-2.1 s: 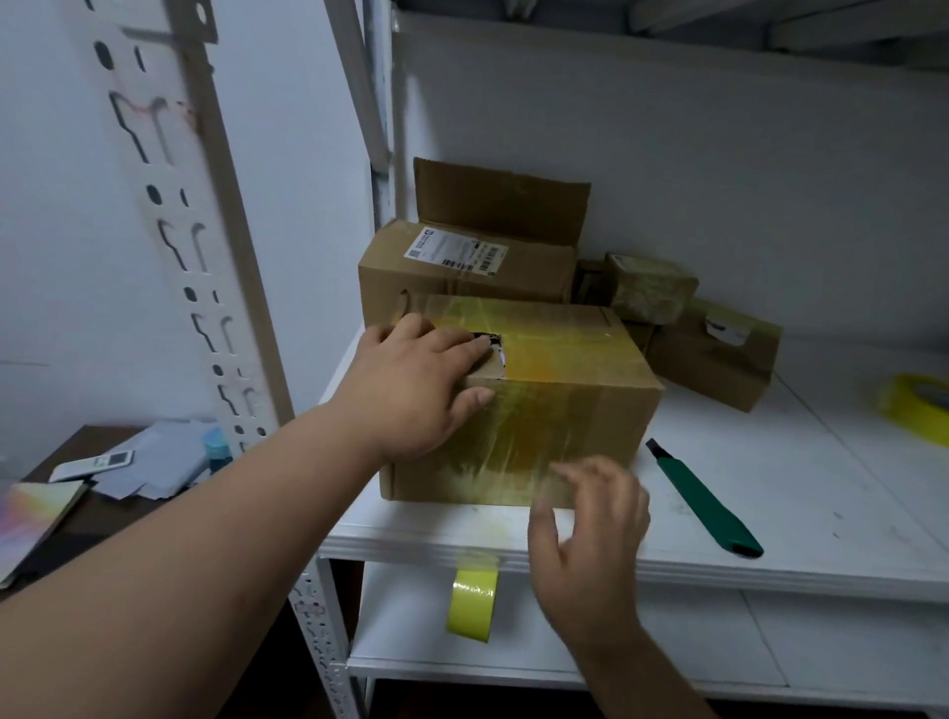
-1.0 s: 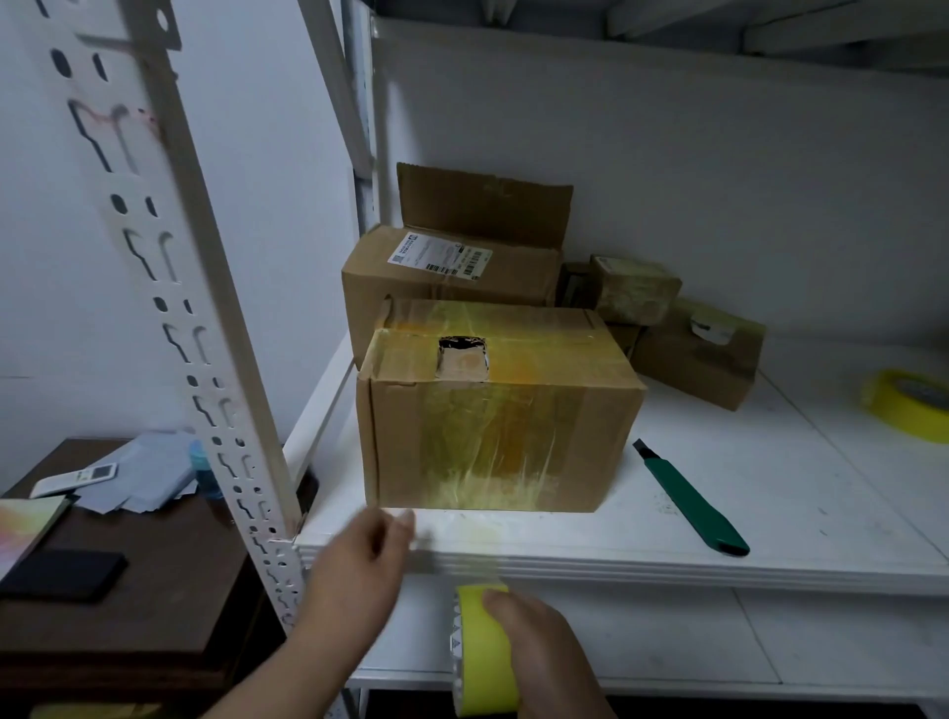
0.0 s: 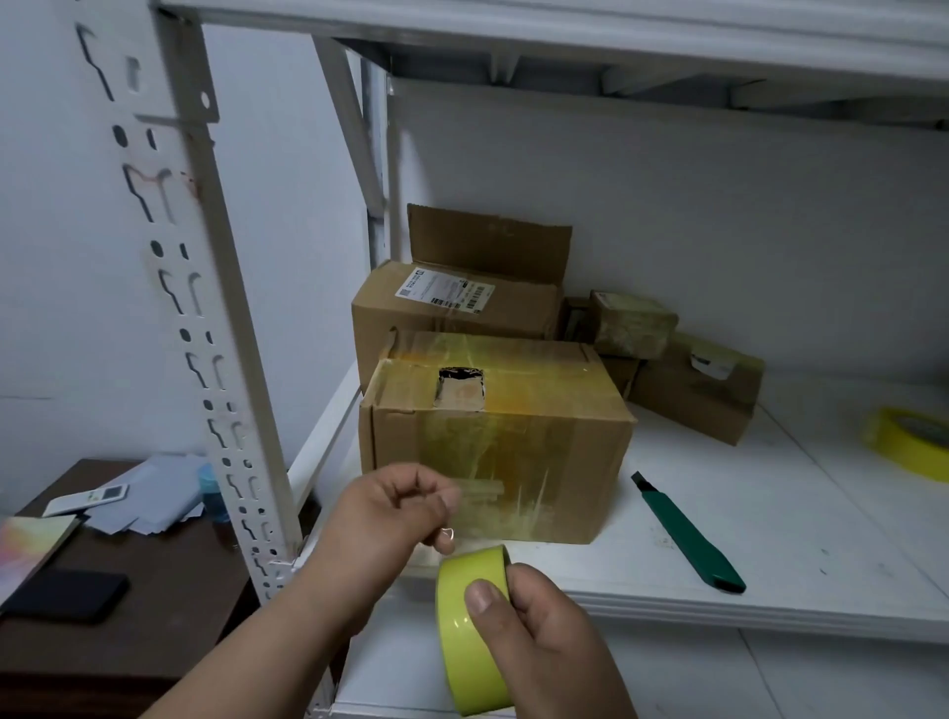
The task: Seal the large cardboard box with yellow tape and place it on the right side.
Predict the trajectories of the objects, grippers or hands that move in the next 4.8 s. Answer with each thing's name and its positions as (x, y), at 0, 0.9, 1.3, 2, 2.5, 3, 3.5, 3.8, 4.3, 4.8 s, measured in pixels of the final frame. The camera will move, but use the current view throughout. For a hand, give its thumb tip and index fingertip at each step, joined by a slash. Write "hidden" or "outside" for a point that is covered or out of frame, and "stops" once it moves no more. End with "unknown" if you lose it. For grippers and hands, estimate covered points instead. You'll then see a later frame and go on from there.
yellow tape roll: (476, 629) (462, 470) (463, 507) (456, 449) (453, 431) (443, 452) (441, 465) stops
left hand: (452, 496)/(453, 506) (475, 292)/(464, 316) (438, 256)/(432, 272) (461, 288)/(453, 297) (456, 306)/(446, 315) (455, 319)/(439, 325) (442, 312)/(461, 322) (462, 326)/(466, 345) (469, 369)/(472, 340) (453, 407)/(474, 372)
right hand: (474, 596)/(457, 613) (443, 528)/(436, 478) (441, 534)/(424, 503) (449, 474)/(433, 443) (447, 453)/(433, 425) (440, 477)/(417, 445) (436, 484)/(417, 457) (437, 489)/(420, 460) (434, 478)/(419, 463) (446, 472)/(426, 478)

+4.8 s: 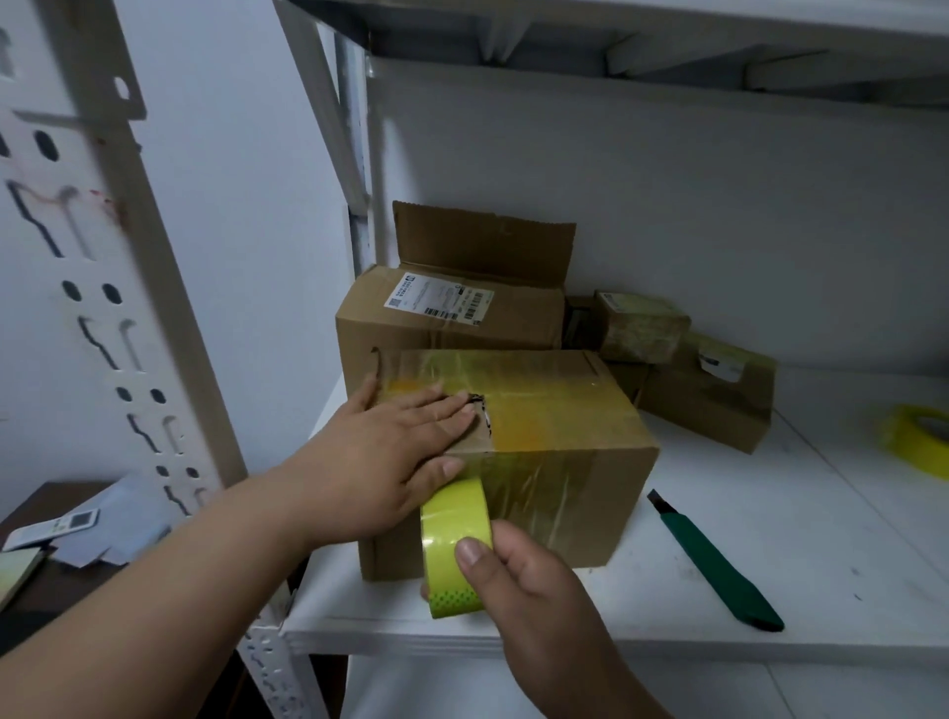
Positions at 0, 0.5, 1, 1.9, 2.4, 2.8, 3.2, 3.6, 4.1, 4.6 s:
large taped cardboard box: (504, 457) (524, 512) (517, 467) (519, 477) (522, 478) (527, 497) (528, 458) (513, 441) stops
yellow tape roll: (457, 546) (493, 506) (474, 382) (477, 591) (476, 593) (496, 523) (493, 377) (484, 426) (497, 558) (491, 519)
left hand: (465, 460)/(482, 403) (469, 416)/(485, 396) (428, 430)/(418, 362) (428, 396)/(422, 363) (455, 508)/(463, 422) (455, 435)/(460, 403) (447, 406)/(451, 359) (425, 366)/(423, 325) (437, 363)/(458, 336) (474, 431)/(481, 389)
right hand: (461, 542)/(435, 542) (485, 524)/(466, 503) (468, 387)/(454, 400) (475, 615)/(491, 527) (467, 622)/(453, 607) (486, 607)/(460, 543) (483, 377)/(470, 405) (474, 391)/(471, 399) (499, 557)/(510, 506) (506, 533)/(491, 542)

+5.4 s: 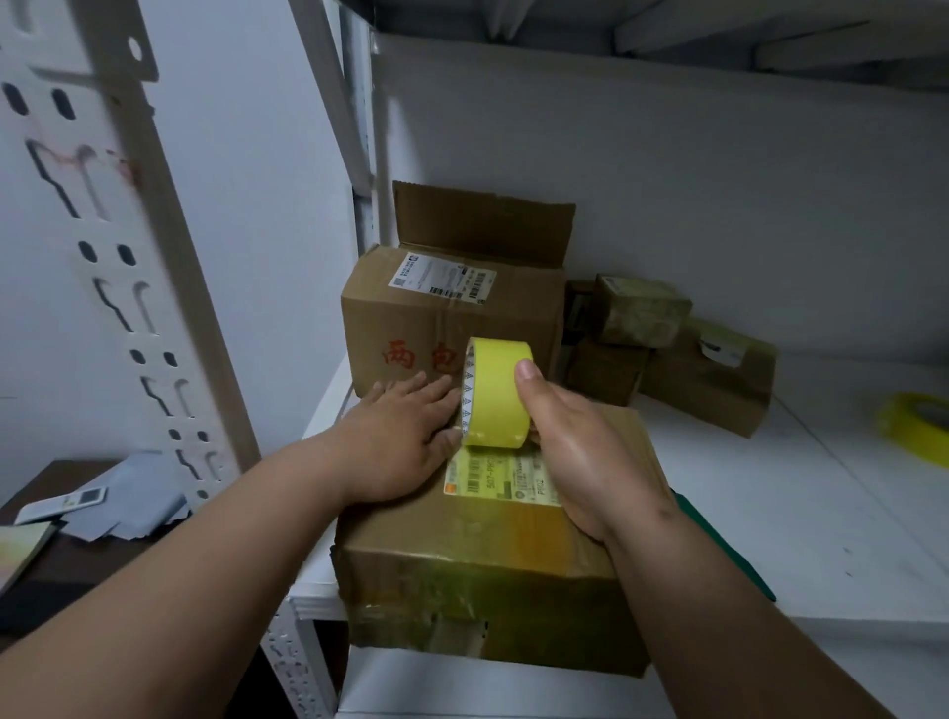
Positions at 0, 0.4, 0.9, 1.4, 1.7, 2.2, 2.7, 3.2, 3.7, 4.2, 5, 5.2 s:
large taped cardboard box: (501, 534) (502, 535) (516, 519) (525, 521) (513, 490) (532, 442) (523, 430) (525, 439) (528, 432) (528, 432) (550, 464) (547, 474)
yellow tape roll: (497, 393) (516, 459) outside (515, 668) (514, 596) (522, 349) (537, 480) (525, 538) (526, 532) (526, 532) (553, 454) (561, 392)
left hand: (467, 429)/(475, 387) (449, 415)/(454, 379) (449, 412)/(446, 376) (489, 528)/(488, 435) (472, 467)/(467, 403) (487, 380)/(485, 354) (464, 362)/(473, 343) (469, 367)/(473, 348) (526, 371)/(519, 357) (499, 444)/(498, 408) (497, 357)/(502, 344) (503, 360)/(474, 328)
right hand: (507, 355)/(471, 394) (508, 422)/(488, 427) outside/(533, 589) (503, 653)/(500, 667) (510, 633)/(478, 594) (528, 351)/(501, 367) (539, 448)/(507, 429) (521, 554)/(495, 532) (515, 447)/(532, 338) (518, 439)/(514, 398) (512, 544)/(531, 459) (538, 434)/(531, 413)

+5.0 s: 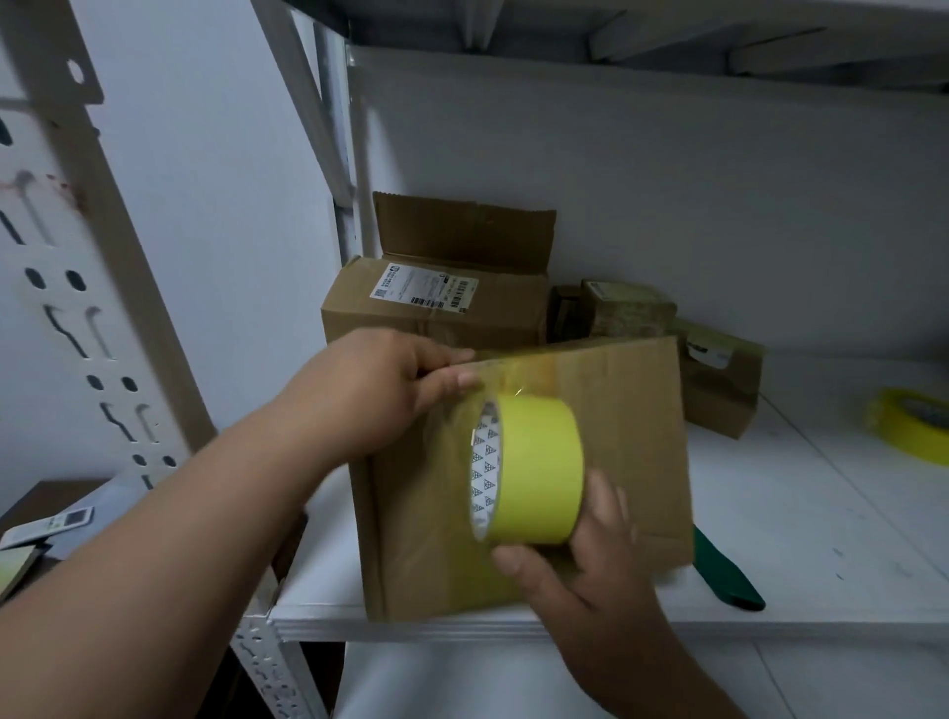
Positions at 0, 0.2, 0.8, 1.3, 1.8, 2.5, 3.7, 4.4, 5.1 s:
large taped cardboard box: (526, 477) (527, 487) (505, 478) (514, 475) (514, 472) (515, 469) (505, 456) (513, 489) (529, 485)
yellow tape roll: (526, 468) (533, 404) (519, 418) (539, 609) (530, 571) (511, 357) (526, 545) (519, 374) (546, 574)
left hand: (472, 370)/(479, 355) (480, 372)/(452, 339) (463, 413)/(462, 375) (466, 413)/(466, 373) (455, 501)/(443, 413) (481, 495)/(444, 365) (456, 476)/(437, 379) (479, 437)/(471, 405) (465, 426)/(474, 399)
right hand: (484, 564)/(502, 475) (509, 449)/(504, 427) (514, 389)/(521, 431) (535, 591)/(512, 571) (544, 573)/(523, 606) (512, 332)/(493, 382) (532, 565)/(523, 591) (520, 371)/(505, 398) (534, 568)/(508, 515)

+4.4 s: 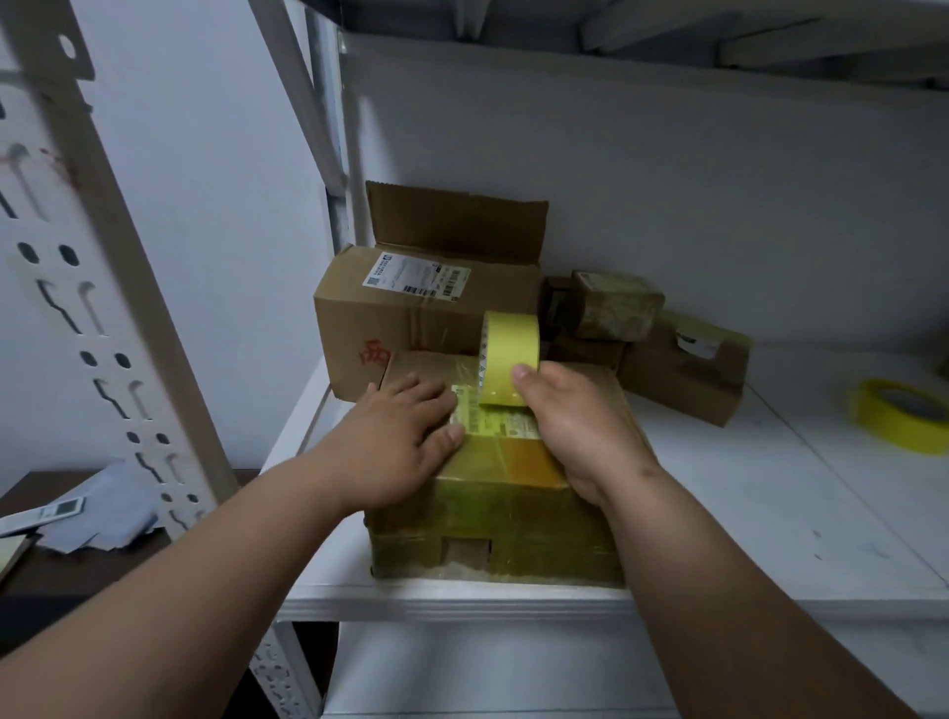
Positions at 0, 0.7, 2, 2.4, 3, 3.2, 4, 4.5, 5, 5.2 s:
large taped cardboard box: (501, 471) (517, 466) (519, 410) (518, 408) (516, 403) (511, 402) (515, 401) (506, 399) stops
yellow tape roll: (509, 359) (530, 544) (531, 353) (534, 344) (518, 329) (509, 361) (507, 459) stops
left hand: (468, 420)/(461, 391) (455, 410)/(465, 385) (462, 371)/(443, 316) (459, 390)/(453, 316) (472, 431)/(444, 313) (466, 423)/(433, 312) (472, 405)/(486, 341) (497, 393)/(488, 344) (501, 377)/(488, 329) (508, 382)/(484, 333)
right hand: (508, 355)/(494, 383) (518, 537)/(493, 488) (531, 315)/(507, 346) (514, 352)/(503, 335) (503, 315)/(501, 349) (505, 341)/(496, 374) (547, 482)/(570, 457) (497, 384)/(491, 341) (505, 355)/(495, 322) (505, 361)/(493, 334)

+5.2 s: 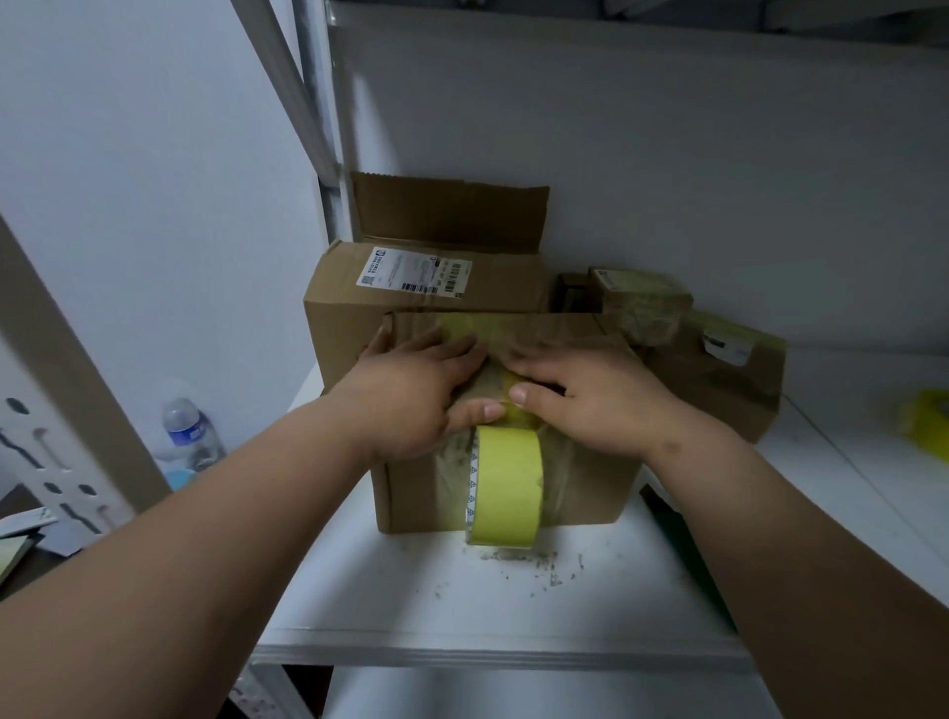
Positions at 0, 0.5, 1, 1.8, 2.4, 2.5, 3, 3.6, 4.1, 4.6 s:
yellow tape roll: (504, 486) (504, 486) (505, 483) (510, 575) (487, 603) (505, 585) (498, 577) (456, 585) (454, 572) (457, 607)
green utility knife: (685, 551) (685, 551) (755, 474) (549, 397) (578, 471) (582, 476) (557, 497) (555, 501) (553, 480) (578, 514)
left hand: (510, 408)/(486, 344) (456, 408)/(446, 374) (510, 477)/(498, 461) (502, 503)/(509, 508) (497, 524)/(495, 493) (498, 510)/(499, 480) (495, 495)/(513, 513) (483, 497)/(491, 527) (480, 488)/(485, 512) (482, 526)/(491, 556)
right hand: (507, 381)/(495, 346) (691, 459)/(699, 442) (735, 466)/(743, 448) (542, 394)/(547, 370) (571, 461)/(550, 419) (574, 470)/(548, 428) (549, 489)/(551, 490) (556, 488)/(560, 496) (551, 468)/(563, 476) (592, 510)/(613, 525)

